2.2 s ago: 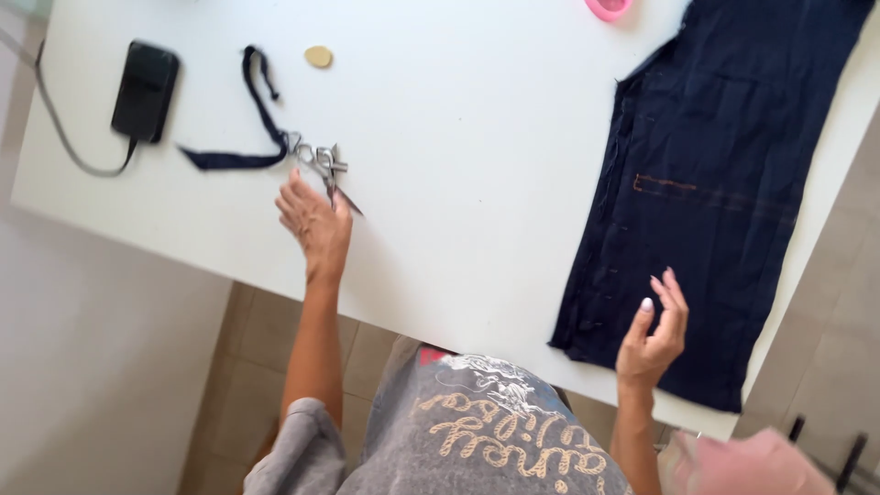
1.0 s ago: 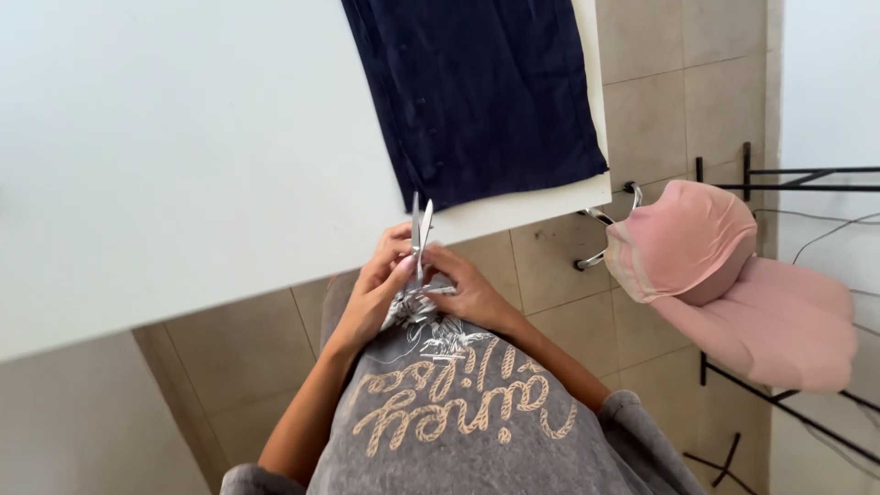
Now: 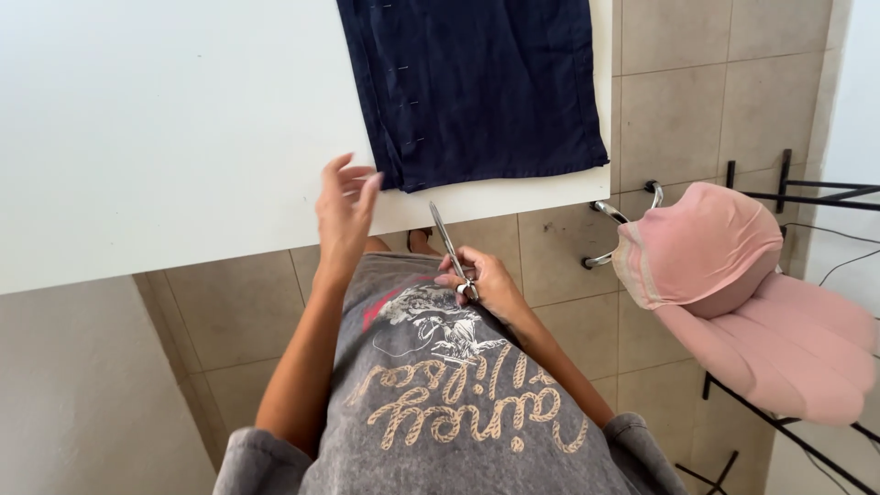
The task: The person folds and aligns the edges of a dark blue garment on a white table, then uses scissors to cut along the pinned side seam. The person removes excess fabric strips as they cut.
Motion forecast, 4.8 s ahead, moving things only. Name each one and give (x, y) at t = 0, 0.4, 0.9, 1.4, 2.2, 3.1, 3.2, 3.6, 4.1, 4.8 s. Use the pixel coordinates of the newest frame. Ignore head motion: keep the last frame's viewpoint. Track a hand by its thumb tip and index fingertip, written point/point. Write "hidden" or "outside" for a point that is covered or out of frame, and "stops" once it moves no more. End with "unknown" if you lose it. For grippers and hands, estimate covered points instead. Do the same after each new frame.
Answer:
metal scissors: (452, 256) (425, 242) (415, 220) (415, 227) (427, 247) (419, 237) (417, 237) (416, 225) (415, 223) (412, 201)
left hand: (380, 178)/(355, 161) (405, 181)/(401, 187) (399, 184)/(399, 195) (401, 184)/(401, 197) (395, 169)/(384, 165) (395, 183)/(396, 187) (394, 183)/(395, 187) (395, 186)/(397, 190) stops
right hand: (435, 285)/(440, 268) (407, 263)/(411, 251) (391, 233)/(399, 241) (391, 237)/(402, 254) (410, 273)/(424, 281) (398, 253)/(411, 266) (395, 253)/(408, 266) (392, 235)/(403, 249) (387, 234)/(400, 245) (384, 212)/(400, 229)

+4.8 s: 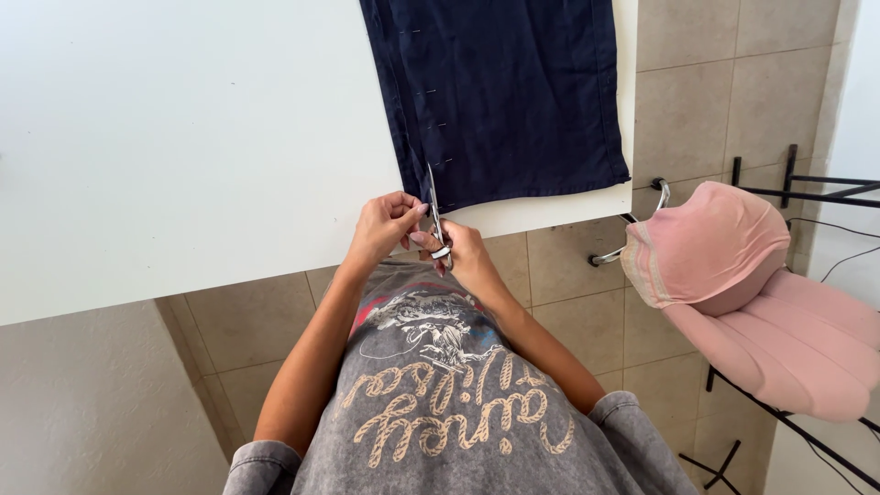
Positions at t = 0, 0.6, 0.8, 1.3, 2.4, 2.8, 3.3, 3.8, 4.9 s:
metal scissors: (436, 220) (437, 210) (434, 198) (432, 182) (426, 158) (424, 140) (421, 125) (417, 107) (404, 61)
dark blue garment: (502, 94) (497, 89) (496, 87) (494, 68) (480, 27) (484, 23) (481, 15) stops
right hand: (413, 236)/(427, 251) (411, 225)/(432, 243) (411, 212)/(430, 233) (411, 201)/(428, 217) (402, 168)/(420, 189) (400, 153)/(418, 174) (396, 140)/(416, 159) (392, 122)/(412, 142) (378, 77)/(404, 101)

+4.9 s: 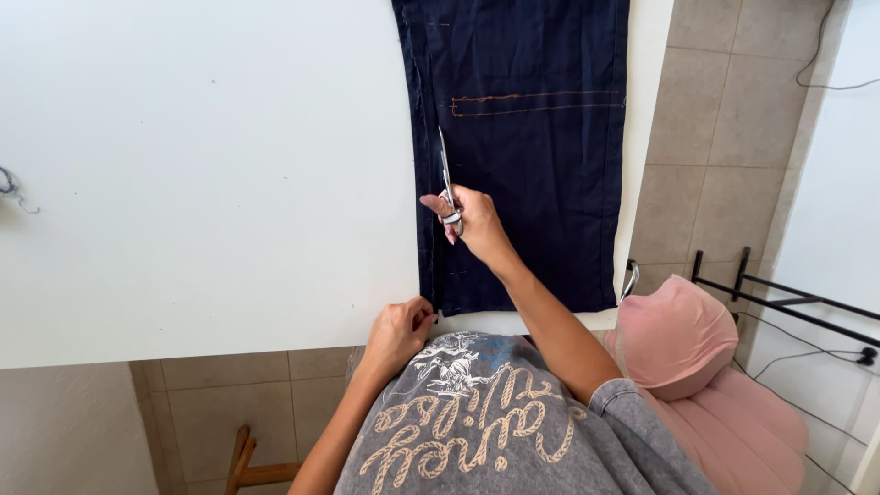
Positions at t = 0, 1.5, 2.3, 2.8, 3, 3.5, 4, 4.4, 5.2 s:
metal scissors: (448, 186) (441, 124) (439, 84) (432, 63) (432, 61) (430, 40) (427, 21) (449, 32) (585, 117)
dark blue garment: (520, 148) (517, 109) (521, 100) (518, 101) (519, 100) (521, 98) (522, 95) (528, 88) (528, 88)
long frayed dark blue fabric strip: hidden hidden hidden hidden hidden hidden hidden (419, 186) (284, 180)
left hand: (434, 320)/(430, 315) (432, 320)/(429, 318) (431, 321)/(427, 324) (432, 322)/(427, 323) (430, 321)/(426, 323) (426, 322)/(426, 323) (424, 321)/(427, 324) (389, 303)/(394, 304) outside
right hand: (423, 196)/(441, 217) (415, 132)/(437, 160) (410, 97)/(436, 126) (405, 73)/(430, 105) (405, 73)/(433, 99) (407, 58)/(431, 82) (415, 47)/(420, 60) (431, 49)/(441, 64) (554, 116)/(593, 98)

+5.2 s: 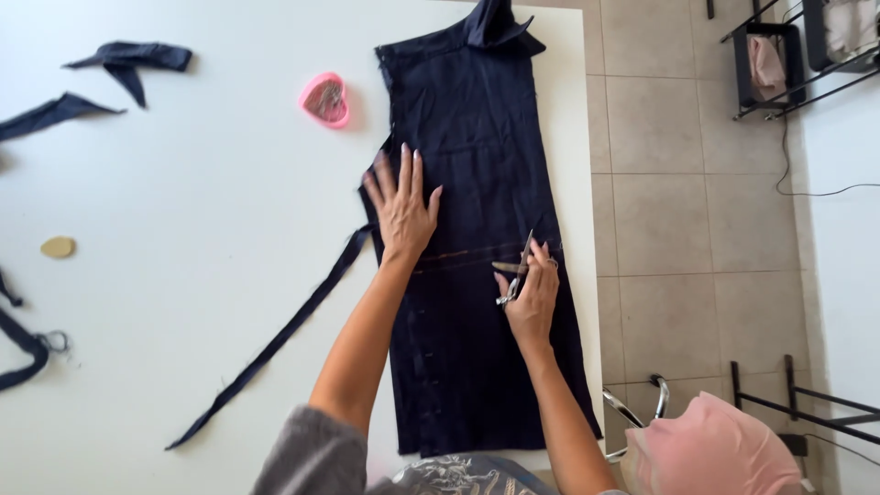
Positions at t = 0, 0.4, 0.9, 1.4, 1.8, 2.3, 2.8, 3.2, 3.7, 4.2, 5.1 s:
metal scissors: (520, 271) (520, 267) (498, 438) outside outside outside (417, 483) (418, 471) (422, 460) (420, 454) (419, 423)
dark blue garment: (474, 241) (474, 241) (474, 241) (482, 311) (484, 332) (485, 340) (482, 342) (480, 341) (482, 335) (481, 330) (479, 325)
left hand: (443, 186)/(417, 151) (432, 195)/(411, 158) (408, 457)/(423, 431) (410, 433)/(405, 427) (409, 452)/(406, 448) (408, 453)/(407, 452) stops
right hand: (494, 271)/(523, 256) (495, 274)/(537, 250) (460, 461)/(486, 421) outside outside outside outside (396, 482)/(408, 487) (401, 469)/(411, 480) (399, 467)/(412, 475) (399, 436)/(412, 445)

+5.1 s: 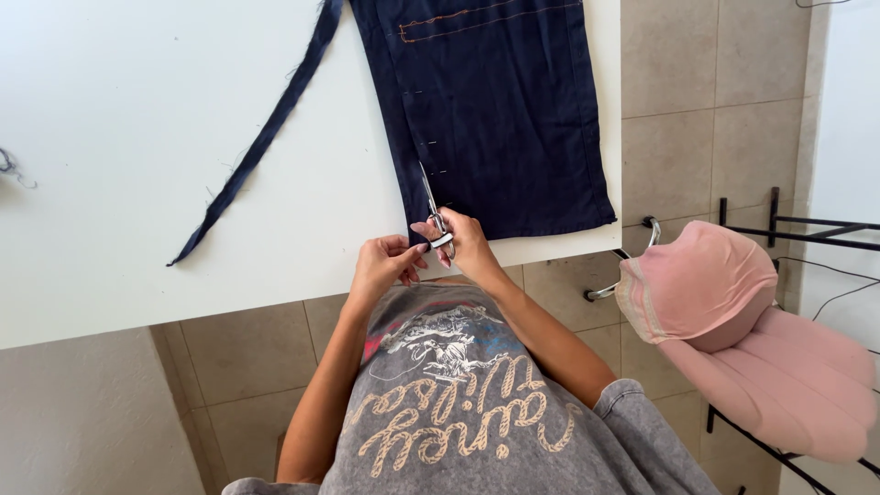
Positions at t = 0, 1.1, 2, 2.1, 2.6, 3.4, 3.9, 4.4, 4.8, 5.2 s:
metal scissors: (435, 213) (422, 175) (417, 150) (418, 140) (415, 127) (406, 93) (400, 74) (393, 56) (385, 35) (379, 14)
dark blue garment: (488, 115) (481, 86) (484, 48) (486, 47) (485, 43) (484, 40) (482, 36) (478, 25) stops
wider dark blue fabric strip: hidden (411, 218) (406, 191) (405, 187) (405, 181) (401, 168) (399, 161) (396, 149) (393, 142) (392, 140)
left hand: (424, 250)/(422, 254) (421, 252)/(417, 259) (418, 257)/(416, 263) (418, 258)/(415, 263) (414, 260)/(411, 266) (413, 267)/(409, 272) (413, 266)/(408, 271) (412, 264)/(404, 270) stops
right hand: (415, 226)/(430, 237) (403, 188)/(416, 198) (398, 161)/(413, 170) (398, 155)/(412, 164) (394, 136)/(409, 150) (385, 104)/(403, 119) (378, 82)/(397, 99) (371, 64)/(391, 82) (363, 42)/(384, 62) (356, 23)/(379, 43)

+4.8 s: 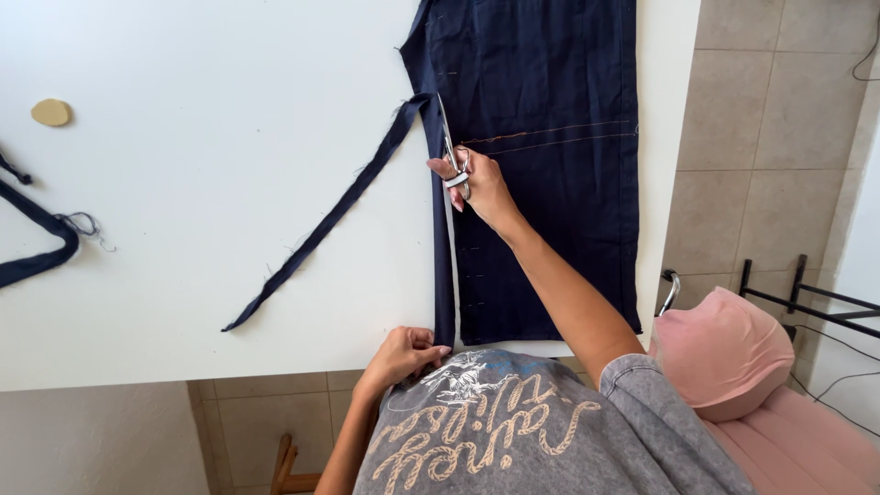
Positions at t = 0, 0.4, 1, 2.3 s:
metal scissors: (451, 153) (448, 133) (442, 106) (433, 105)
dark blue garment: (539, 159) (538, 159) (529, 138) (518, 85)
left hand: (445, 356)/(436, 360) (445, 356)/(435, 359) (443, 358)/(433, 360) (16, 264)/outside
right hand: (430, 159)/(446, 174) (426, 141)/(443, 156) (422, 123)/(435, 134) (412, 119)/(433, 132)

